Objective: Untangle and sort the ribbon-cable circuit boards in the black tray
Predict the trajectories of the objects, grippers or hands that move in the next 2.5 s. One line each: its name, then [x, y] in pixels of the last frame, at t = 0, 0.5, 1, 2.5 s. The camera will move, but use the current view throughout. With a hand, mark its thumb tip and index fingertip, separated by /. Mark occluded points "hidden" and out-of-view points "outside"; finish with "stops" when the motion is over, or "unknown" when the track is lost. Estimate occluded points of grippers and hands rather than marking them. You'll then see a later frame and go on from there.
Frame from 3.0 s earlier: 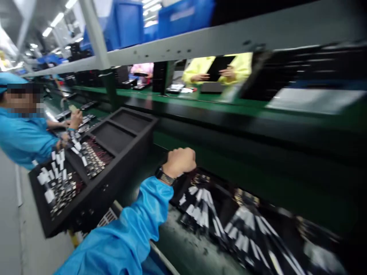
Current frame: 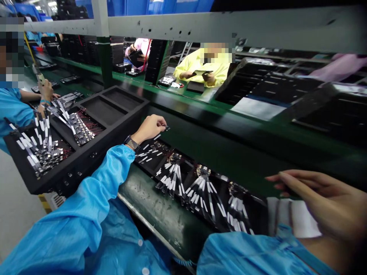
small circuit board with ribbon cable: [166, 129] [179, 112] [222, 143] [229, 139]
left hand: [163, 128]/[166, 128] [176, 115]/[181, 110] [224, 144]/[227, 140] [235, 138]/[231, 134]

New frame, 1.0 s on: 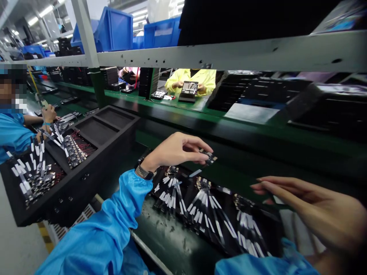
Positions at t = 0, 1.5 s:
small circuit board with ribbon cable: [209, 158] [216, 153]
left hand: [210, 159]/[212, 155] [220, 153]/[217, 148]
right hand: [257, 183]/[256, 182] [223, 158]/[222, 161]

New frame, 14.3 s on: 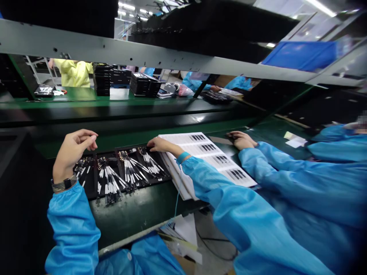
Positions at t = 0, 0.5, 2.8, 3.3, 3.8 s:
right hand: [151, 151]/[147, 148] [151, 153]/[145, 152] [210, 146]/[208, 143] [207, 148]/[200, 140] [198, 140]/[201, 137]

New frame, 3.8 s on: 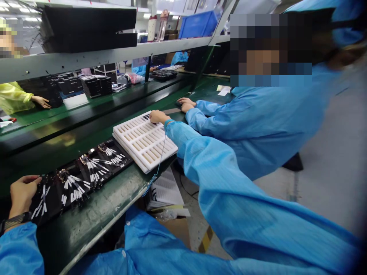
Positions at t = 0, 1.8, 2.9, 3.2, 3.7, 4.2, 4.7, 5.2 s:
small circuit board with ribbon cable: [44, 180] [36, 181] [32, 168] [48, 166] [53, 157] [53, 157] [55, 160] [52, 161]
left hand: [41, 178]/[37, 178] [33, 181]/[30, 181] [29, 166]/[27, 164] [45, 162]/[47, 161] [53, 157]/[55, 158] [54, 158]/[57, 161] [53, 160]/[57, 162] [52, 159]/[54, 162]

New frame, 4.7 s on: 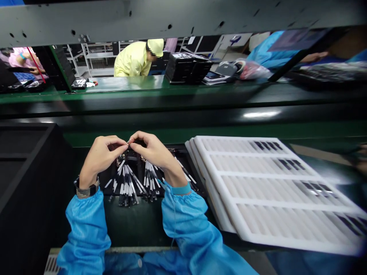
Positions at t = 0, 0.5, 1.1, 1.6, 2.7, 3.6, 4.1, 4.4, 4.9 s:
small circuit board with ribbon cable: [128, 146] [126, 147] [126, 146] [123, 139] [126, 141] stops
left hand: [128, 146]/[128, 148] [128, 146]/[126, 148] [129, 144]/[127, 147] [123, 138]/[121, 135] [129, 141]/[123, 138] stops

